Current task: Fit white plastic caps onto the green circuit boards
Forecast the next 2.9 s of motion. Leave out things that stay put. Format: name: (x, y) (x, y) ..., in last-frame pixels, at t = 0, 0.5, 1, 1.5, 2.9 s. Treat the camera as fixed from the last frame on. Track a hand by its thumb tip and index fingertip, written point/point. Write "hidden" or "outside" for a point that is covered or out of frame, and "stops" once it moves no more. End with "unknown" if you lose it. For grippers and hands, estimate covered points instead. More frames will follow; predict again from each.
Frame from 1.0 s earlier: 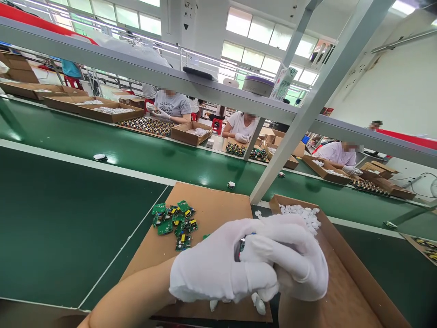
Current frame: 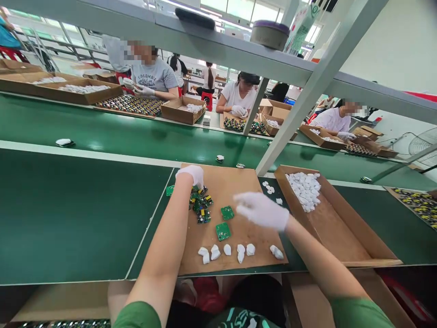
white plastic cap: (240, 165) (240, 165) (240, 165) (219, 161) (239, 151)
green circuit board: hidden hidden (200, 134) (215, 148) (270, 180)
white plastic cap: (241, 253) (261, 221) (298, 163) hidden hidden
left hand: (203, 185)/(200, 181) (208, 176)/(204, 176) (200, 125)/(201, 124) (225, 136)/(218, 134) (269, 156)/(276, 178)
right hand: (237, 206)/(233, 198) (244, 241)/(237, 238) (290, 175)/(288, 146) (217, 171)/(218, 166) (291, 183)/(285, 174)

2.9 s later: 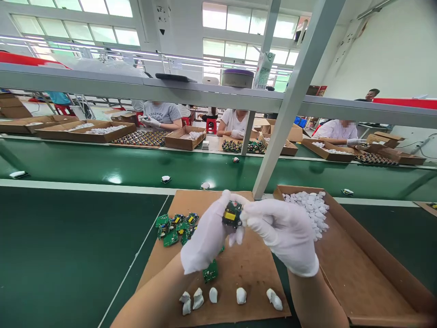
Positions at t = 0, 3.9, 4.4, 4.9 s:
green circuit board: (232, 215) hidden hidden (246, 242)

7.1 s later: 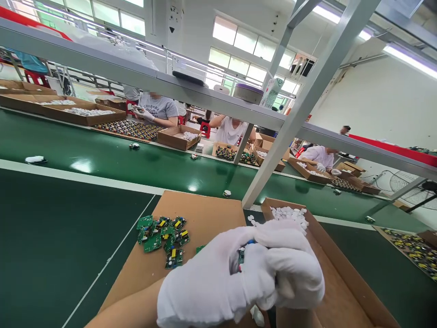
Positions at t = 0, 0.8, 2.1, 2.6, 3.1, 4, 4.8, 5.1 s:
green circuit board: (246, 255) (223, 186) (250, 202) stops
white plastic cap: (255, 260) (225, 184) (251, 199) stops
green circuit board: hidden hidden hidden hidden (245, 219) (244, 225) (250, 241) (250, 250)
white plastic cap: (223, 313) (223, 313) hidden hidden (346, 218) (269, 232) (260, 239) (256, 243)
left hand: (286, 285)/(273, 288) (195, 179)/(190, 171) unknown

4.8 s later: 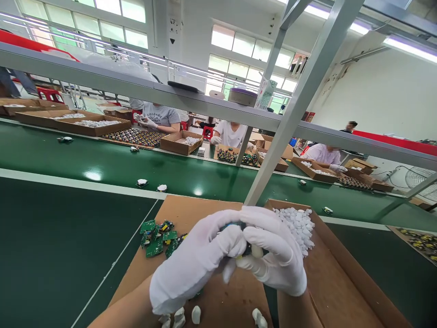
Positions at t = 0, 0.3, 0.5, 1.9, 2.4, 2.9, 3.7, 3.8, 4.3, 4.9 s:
green circuit board: hidden hidden hidden hidden (222, 260) (208, 268) hidden hidden (250, 293) hidden
white plastic cap: (242, 239) (235, 242) (236, 251) hidden hidden hidden hidden hidden hidden hidden
left hand: (250, 224)/(247, 248) (255, 242)/(260, 255) (261, 239)/(270, 254) (265, 296)/(255, 280) (260, 250)/(245, 282) (258, 293)/(265, 292) (261, 308)/(259, 285) (266, 325)/(267, 300) (275, 310)/(263, 312) (274, 273)/(273, 283)
right hand: (241, 258)/(242, 234) (245, 265)/(244, 241) (245, 266)/(253, 236) (248, 278)/(244, 255) (251, 289)/(278, 259) (242, 277)/(243, 251) (248, 275)/(244, 267) (255, 273)/(246, 265) unknown

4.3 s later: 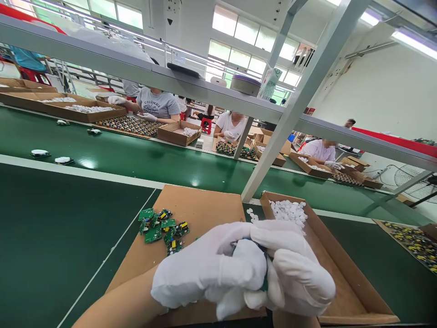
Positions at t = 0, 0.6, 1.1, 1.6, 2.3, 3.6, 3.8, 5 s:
green circuit board: (254, 266) hidden hidden (216, 185) (198, 207) stops
white plastic cap: (251, 262) hidden (219, 189) (218, 182) (198, 203) stops
green circuit board: hidden hidden hidden hidden hidden (185, 310) (184, 321) outside
white plastic cap: (252, 300) (252, 300) (252, 300) (252, 300) hidden (207, 312) (204, 321) outside
left hand: (274, 284)/(261, 288) (272, 255)/(271, 263) (241, 217)/(246, 215) (194, 212)/(187, 211) (188, 229)/(186, 222) (180, 300)/(178, 325) (178, 323)/(177, 308) outside

